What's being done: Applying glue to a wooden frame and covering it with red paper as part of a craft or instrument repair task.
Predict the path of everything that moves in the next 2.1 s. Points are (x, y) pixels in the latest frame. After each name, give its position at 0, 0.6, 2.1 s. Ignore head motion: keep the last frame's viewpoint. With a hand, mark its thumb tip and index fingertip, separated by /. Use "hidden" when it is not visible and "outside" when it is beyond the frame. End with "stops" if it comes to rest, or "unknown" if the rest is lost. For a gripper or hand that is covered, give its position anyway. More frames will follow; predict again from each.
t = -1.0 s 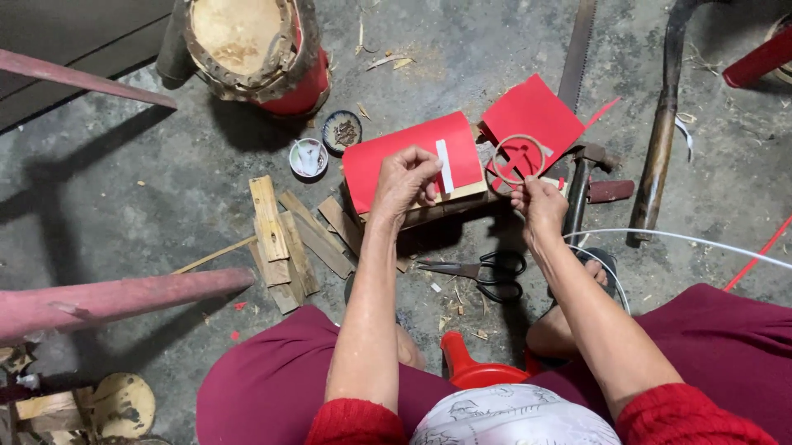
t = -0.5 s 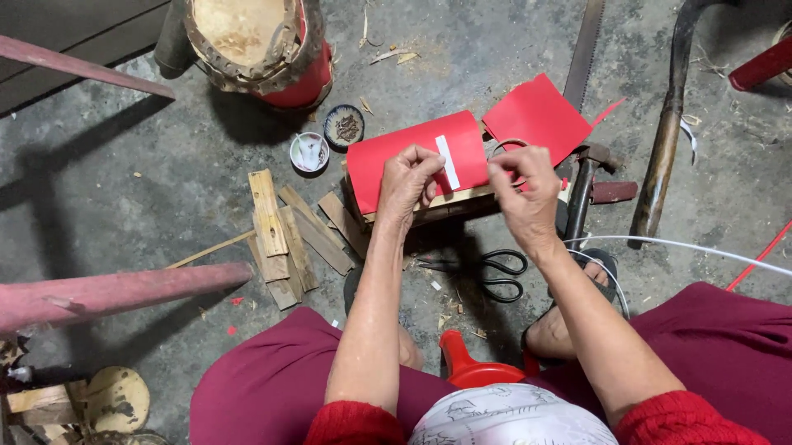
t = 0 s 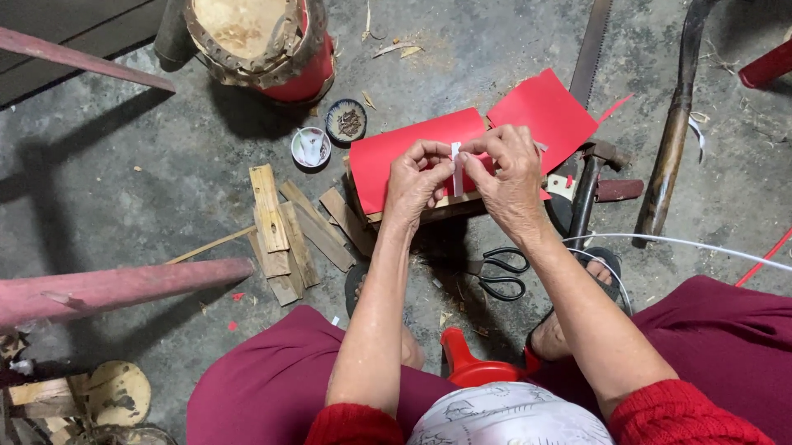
right hand: (461, 152)/(464, 150) (463, 154)/(467, 155) (475, 182)/(475, 176)

